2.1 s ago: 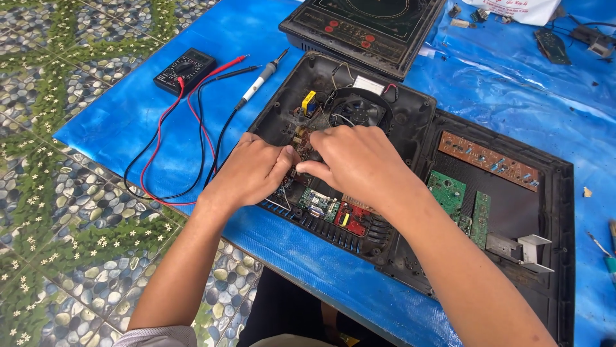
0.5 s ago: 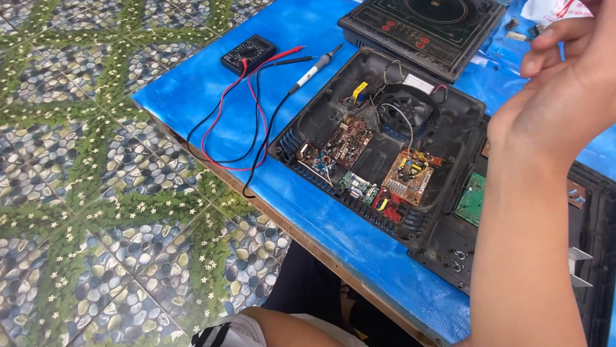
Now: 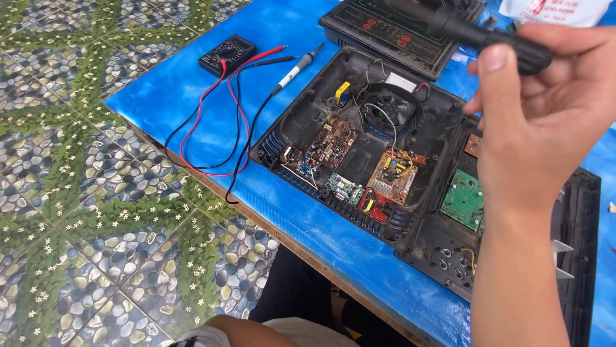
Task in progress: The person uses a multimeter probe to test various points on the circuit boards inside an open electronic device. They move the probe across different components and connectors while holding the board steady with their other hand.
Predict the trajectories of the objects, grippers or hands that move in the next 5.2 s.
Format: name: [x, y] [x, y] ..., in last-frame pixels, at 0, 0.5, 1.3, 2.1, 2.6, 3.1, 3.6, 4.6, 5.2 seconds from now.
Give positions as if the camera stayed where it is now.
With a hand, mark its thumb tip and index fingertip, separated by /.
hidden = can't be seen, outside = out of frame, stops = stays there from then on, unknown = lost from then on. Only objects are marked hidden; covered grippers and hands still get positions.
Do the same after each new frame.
black-handled screwdriver: [481, 40] [429, 136] [394, 136] [390, 132] [389, 139] [382, 142] [400, 146] hidden [402, 136]
right hand: [494, 45]/[535, 42] [417, 141]/[418, 128] [388, 144]/[386, 113] [384, 136]/[389, 123] [381, 148]/[387, 136] [379, 147]/[372, 130] [383, 146]/[398, 145] [392, 137]/[384, 126] [392, 136]/[391, 128]

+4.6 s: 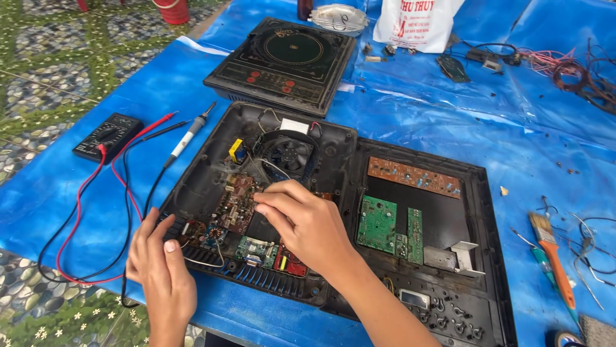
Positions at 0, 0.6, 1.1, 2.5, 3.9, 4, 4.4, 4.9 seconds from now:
black-handled screwdriver: hidden [275, 203] [270, 214] [281, 196] [292, 191] [290, 192] [288, 193] [290, 197]
right hand: [262, 209]/[254, 197] [261, 208]/[264, 196] [255, 222]/[277, 217] [278, 204]/[277, 192] [287, 196]/[280, 183] [286, 197]/[278, 184] [283, 200]/[276, 187] [281, 200]/[274, 193]

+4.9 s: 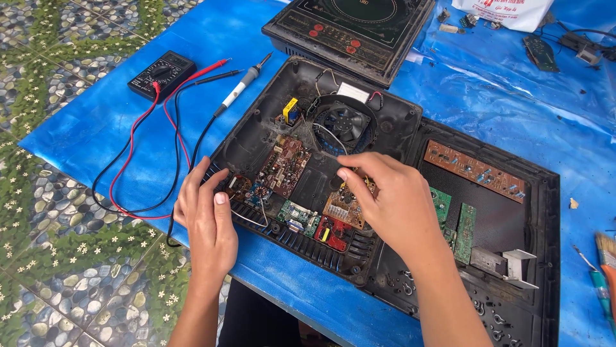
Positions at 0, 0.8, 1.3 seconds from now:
right hand: [344, 171]/[337, 163] [341, 171]/[362, 171] [353, 166]/[338, 148]

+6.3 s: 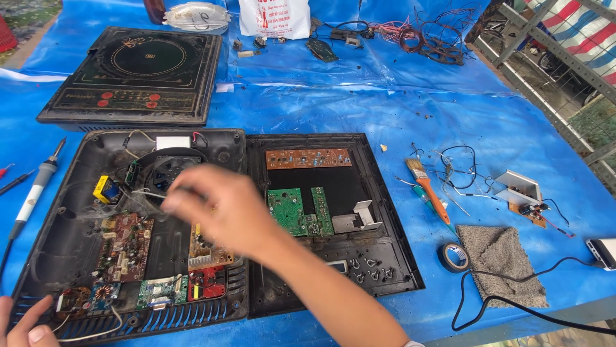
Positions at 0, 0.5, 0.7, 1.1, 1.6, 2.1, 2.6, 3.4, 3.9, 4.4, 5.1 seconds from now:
black-handled screwdriver: [190, 195] [422, 128] [467, 235] [364, 181] [331, 291] outside [338, 309] [369, 237] [387, 210] [388, 211] [399, 203]
right hand: [175, 199]/[176, 191] [465, 117]/[433, 105] [491, 240]/[486, 178] [340, 188]/[336, 163] [293, 301]/[280, 269] [316, 327]/[260, 302] [331, 301]/[293, 277] [343, 226]/[341, 192] [376, 208]/[373, 192] [374, 208]/[375, 193] [392, 207]/[396, 189]

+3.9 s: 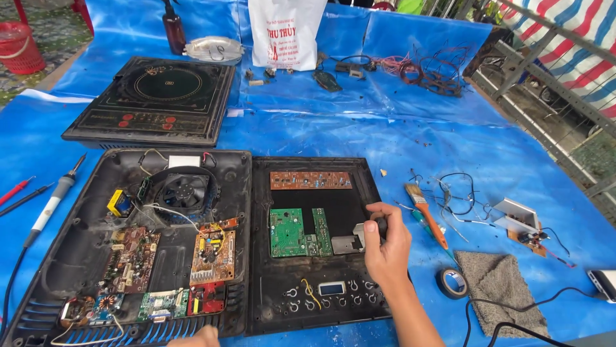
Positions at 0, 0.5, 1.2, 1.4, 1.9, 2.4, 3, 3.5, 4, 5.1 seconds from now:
black-handled screwdriver: [380, 227] [381, 227] [391, 220] [394, 221] [409, 221] [378, 206] [404, 203] [402, 203] [402, 200] [400, 199]
left hand: [205, 338]/outside [226, 340]/outside outside/[234, 336] outside/[241, 345] [242, 336]/outside outside outside outside [240, 318]/[247, 312] [244, 314]/[252, 313]
right hand: [369, 223]/[368, 210] [367, 223]/[370, 211] [384, 223]/[388, 207] [385, 226]/[390, 207] [413, 221]/[411, 200] [378, 211]/[391, 201] [409, 201]/[419, 188] [404, 200]/[415, 185] [411, 196]/[412, 183] [406, 195]/[402, 183]

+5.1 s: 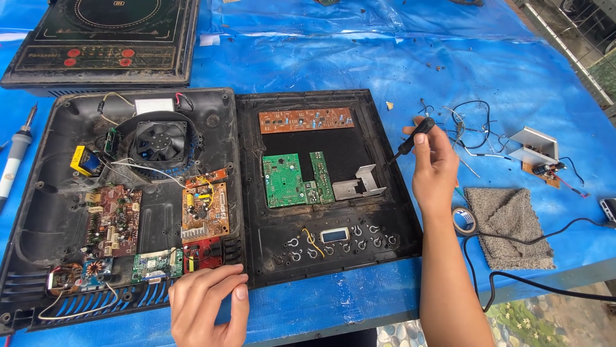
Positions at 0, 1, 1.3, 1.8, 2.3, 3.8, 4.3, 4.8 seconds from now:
black-handled screwdriver: [412, 140] [424, 161] [404, 172] [411, 178] [409, 180] [402, 182] stops
left hand: [238, 282]/[249, 278] [223, 301]/[234, 275] [224, 301]/[235, 275] [215, 313]/[230, 281] [225, 305]/[230, 282] [247, 271]/[237, 269] unknown
right hand: [421, 136]/[416, 120] [405, 161]/[415, 157] [395, 177]/[394, 169] [400, 183]/[399, 177] [399, 186]/[398, 179] [394, 190]/[398, 171] [394, 188]/[398, 172] [399, 187]/[392, 179]

